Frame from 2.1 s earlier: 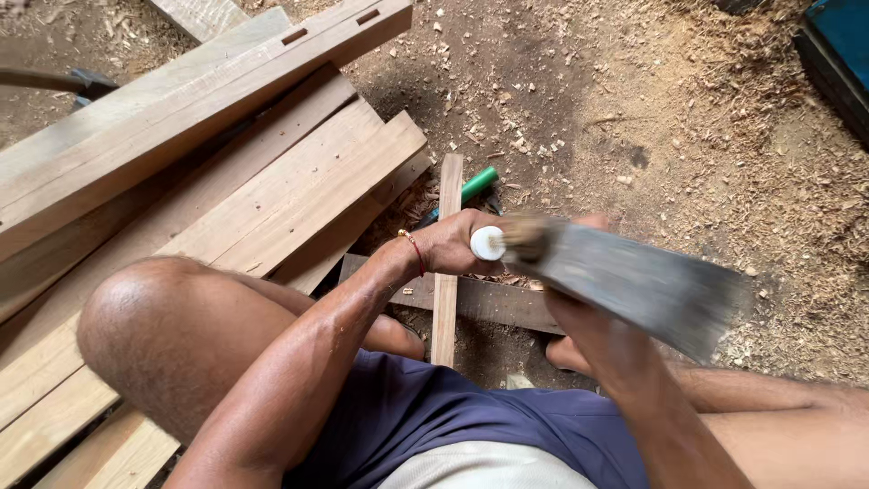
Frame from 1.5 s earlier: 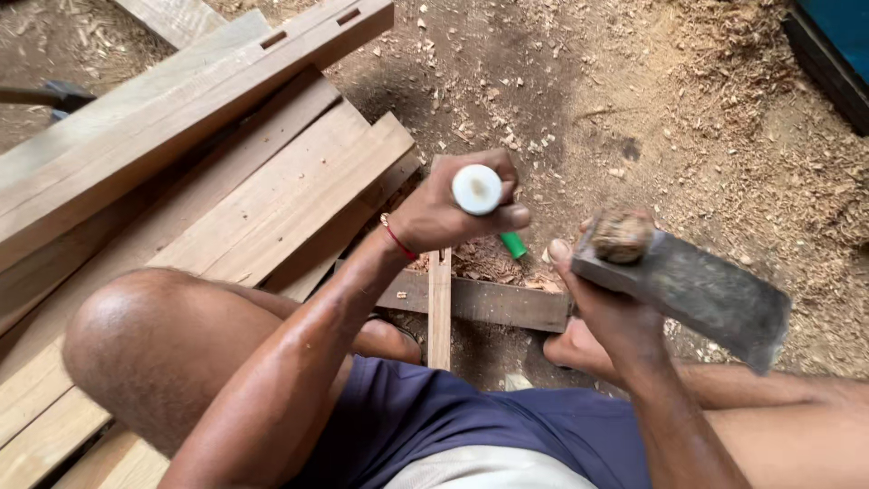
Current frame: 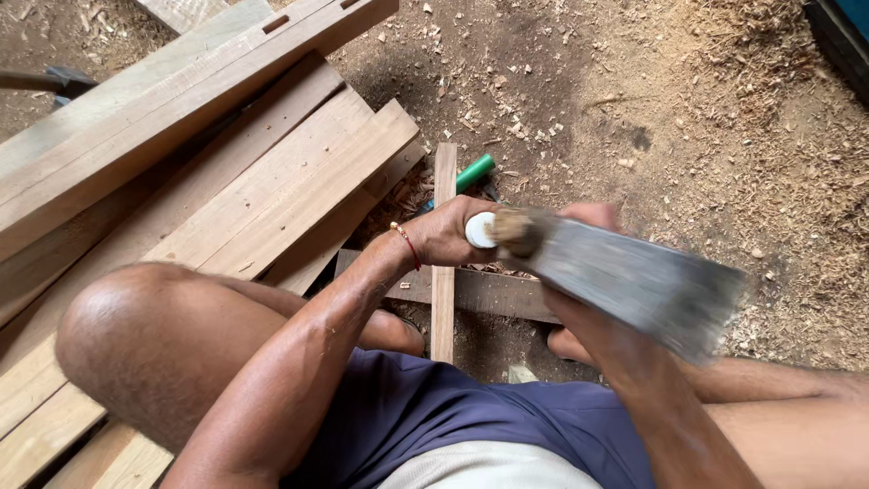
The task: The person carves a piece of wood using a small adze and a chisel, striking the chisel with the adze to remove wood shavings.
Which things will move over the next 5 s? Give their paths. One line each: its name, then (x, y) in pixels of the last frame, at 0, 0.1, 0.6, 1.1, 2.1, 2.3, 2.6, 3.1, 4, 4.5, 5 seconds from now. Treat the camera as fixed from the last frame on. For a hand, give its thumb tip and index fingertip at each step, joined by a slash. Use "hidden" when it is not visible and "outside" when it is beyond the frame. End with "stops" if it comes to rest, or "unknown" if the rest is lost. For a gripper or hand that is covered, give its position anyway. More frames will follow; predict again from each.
white-handled chisel: (479, 231) (473, 234) (472, 236) (480, 215) (463, 184) (478, 184) (504, 214) (500, 213) (508, 219) (509, 225) (507, 228)
steel adze with wooden handle: (611, 276) (561, 247) (564, 251) (582, 277) (580, 339) (584, 338) (604, 308) stops
left hand: (501, 263)/(516, 235) (506, 261)/(523, 230) (501, 262)/(514, 236) (492, 261)/(513, 222) (520, 223)/(510, 201) (525, 215)/(506, 200) (535, 247)/(520, 228) (530, 246)/(518, 227) (537, 249)/(522, 229) (526, 258)/(520, 236) (524, 260)/(521, 239)
right hand: (541, 265)/(553, 244) (525, 253)/(534, 231) (521, 272)/(526, 226) (522, 293)/(537, 255) (509, 310)/(529, 300) (506, 306)/(524, 292) (524, 289)/(531, 288) (515, 288)/(523, 291) (523, 292)/(534, 288) (525, 286)/(537, 284) (521, 290)/(530, 287)

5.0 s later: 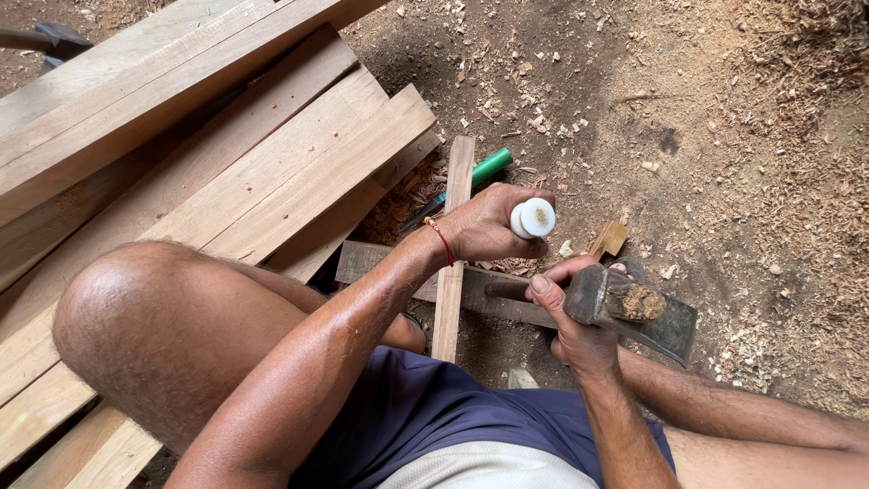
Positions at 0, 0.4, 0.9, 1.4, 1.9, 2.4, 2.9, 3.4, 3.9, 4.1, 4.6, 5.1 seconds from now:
white-handled chisel: (531, 219) (526, 228) (508, 234) (505, 229) (495, 232) (526, 232) (521, 236) (499, 232) (517, 233) (519, 232) (514, 235) (509, 232)
steel adze with wooden handle: (625, 307) (637, 306) (615, 257) (636, 267) (591, 245) (699, 258) (671, 251) (625, 261) (669, 248) (662, 247) (647, 246) (624, 252)
left hand: (545, 254)/(544, 231) (541, 255)/(539, 236) (533, 264)/(537, 244) (527, 255)/(536, 234) (528, 262)/(545, 231) (544, 258)/(539, 240) (536, 260)/(535, 245) stops
right hand: (539, 284)/(548, 281) (549, 279)/(565, 269) (563, 246)/(570, 229) (563, 246)/(577, 223) (551, 252)/(566, 231) (587, 258)/(610, 239) (575, 265)/(592, 250) (570, 260)/(562, 234) (574, 257)/(591, 245) (574, 281)/(581, 257) (567, 259)/(579, 248) (561, 258)/(557, 242)

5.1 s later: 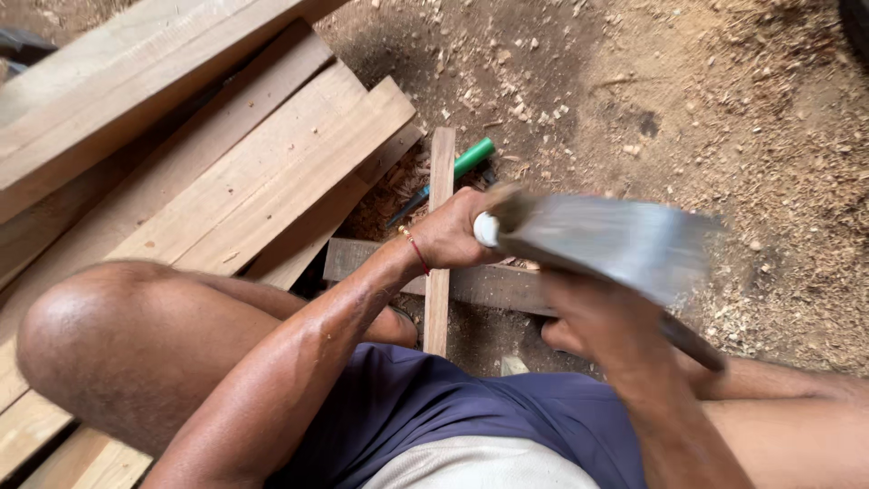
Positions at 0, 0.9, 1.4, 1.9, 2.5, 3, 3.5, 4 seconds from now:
white-handled chisel: (485, 230) (460, 241) (446, 247) (486, 224) (469, 224) (470, 237) (509, 202) (501, 222)
steel adze with wooden handle: (597, 244) (547, 261) (579, 279) (652, 243) (561, 290) (641, 292) (592, 306) (686, 283)
left hand: (512, 257)/(523, 232) (494, 261)/(504, 231) (483, 261)/(481, 242) (515, 256)/(506, 238) (484, 268)/(492, 242) (498, 262)/(491, 241) (545, 235)/(525, 215) (525, 252)/(514, 231)
right hand: (537, 254)/(532, 238) (513, 258)/(523, 243) (512, 278)/(532, 240) (546, 258)/(565, 241) (502, 268)/(513, 252) (556, 256)/(570, 253) (504, 269)/(518, 274) (580, 250)/(594, 254)

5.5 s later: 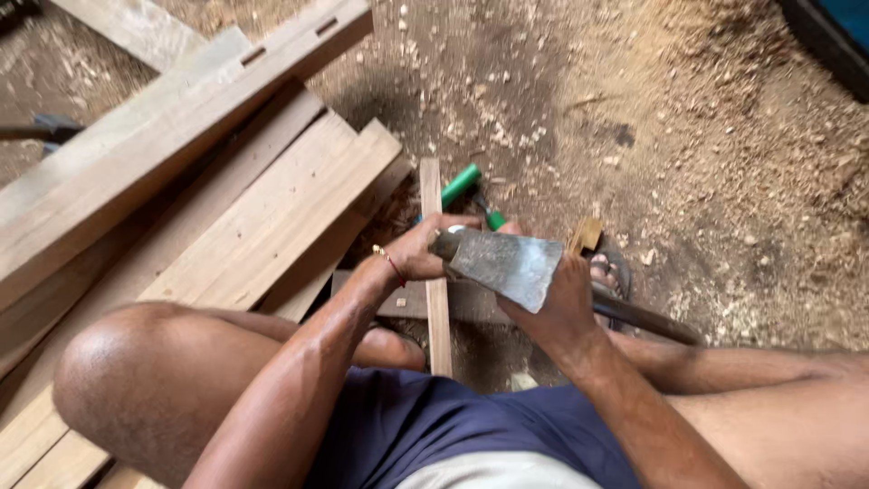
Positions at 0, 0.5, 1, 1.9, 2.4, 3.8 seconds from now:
white-handled chisel: (455, 232) (450, 226) (476, 231) (461, 254) hidden (399, 271)
steel adze with wooden handle: (516, 269) (521, 275) (636, 244) (554, 275) (511, 270) (595, 322)
left hand: (479, 271)/(488, 245) (465, 259)/(477, 233) (510, 259)/(491, 243) (479, 272)/(501, 244) (476, 268)/(488, 241) (438, 276)/(426, 272)
right hand: (494, 263)/(495, 241) (484, 270)/(494, 248) (533, 250)/(557, 228) (495, 268)/(501, 250) (485, 262)/(488, 245) (511, 300)/(526, 304)

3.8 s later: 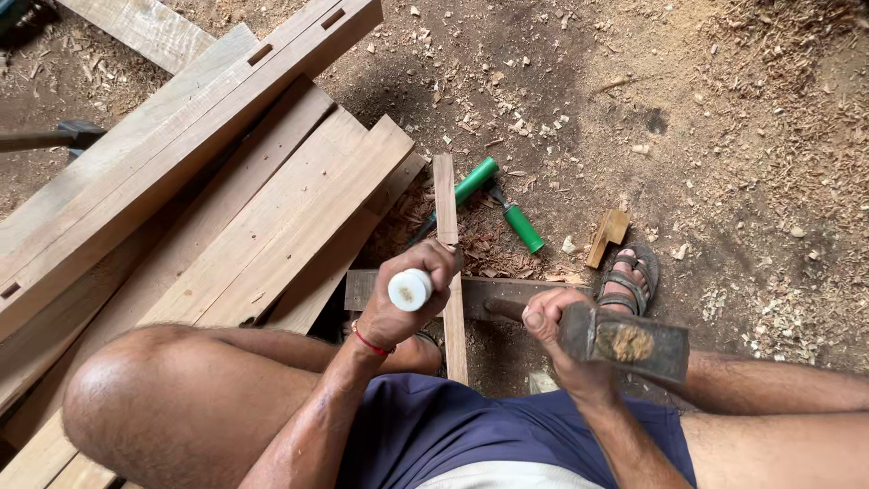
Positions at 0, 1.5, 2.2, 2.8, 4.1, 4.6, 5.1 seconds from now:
white-handled chisel: (410, 288) (419, 278) (434, 270) hidden (418, 257) (409, 265) (415, 273)
steel adze with wooden handle: (618, 341) (612, 338) (618, 305) (555, 288) (609, 278) (728, 229) (712, 237)
left hand: (450, 292)/(437, 289) (445, 288)/(441, 280) (466, 269)/(453, 276) (479, 290)/(469, 242) (460, 274)/(455, 251) (439, 277)/(432, 266) (441, 289)/(434, 278)
right hand: (528, 315)/(544, 320) (518, 313)/(533, 323) (521, 308)/(531, 286) (519, 307)/(520, 280) (534, 305)/(533, 279) (566, 262)/(604, 243) (554, 272)/(580, 280)

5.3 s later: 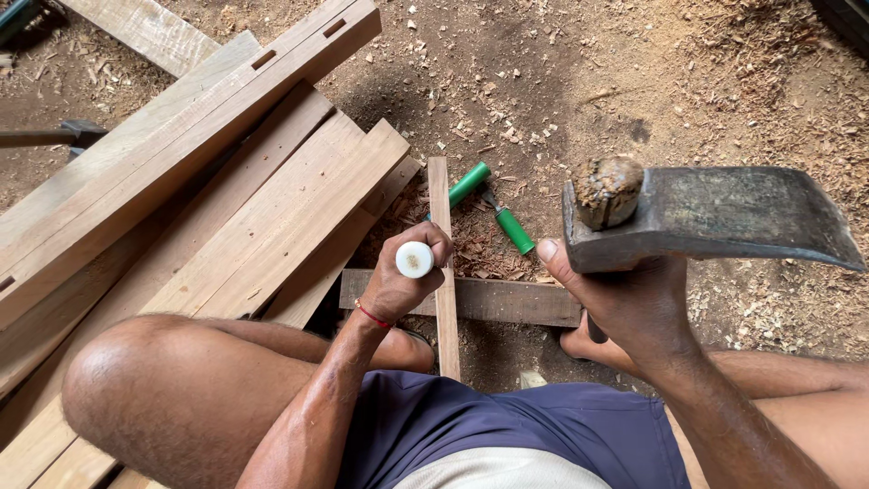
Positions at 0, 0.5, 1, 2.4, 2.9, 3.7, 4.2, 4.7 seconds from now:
white-handled chisel: (415, 259) (413, 260) (418, 261) hidden hidden (434, 241) (409, 255) (425, 259)
steel adze with wooden handle: (693, 217) (672, 218) (642, 219) (515, 270) (532, 288) (581, 243) (719, 230) (713, 235)
left hand: (439, 277)/(434, 265) (438, 276)/(434, 265) (444, 272)/(437, 267) (474, 271)/(469, 250) (481, 267)/(476, 255) (458, 244)/(467, 226) (438, 267)/(432, 256) (451, 271)/(445, 261)
right hand: (547, 254)/(566, 258) (542, 268)/(562, 280) (529, 276)/(542, 261) (504, 263)/(512, 251) (496, 280)/(503, 248) (542, 275)/(544, 228) (569, 242)/(592, 229) (554, 254)/(586, 227)

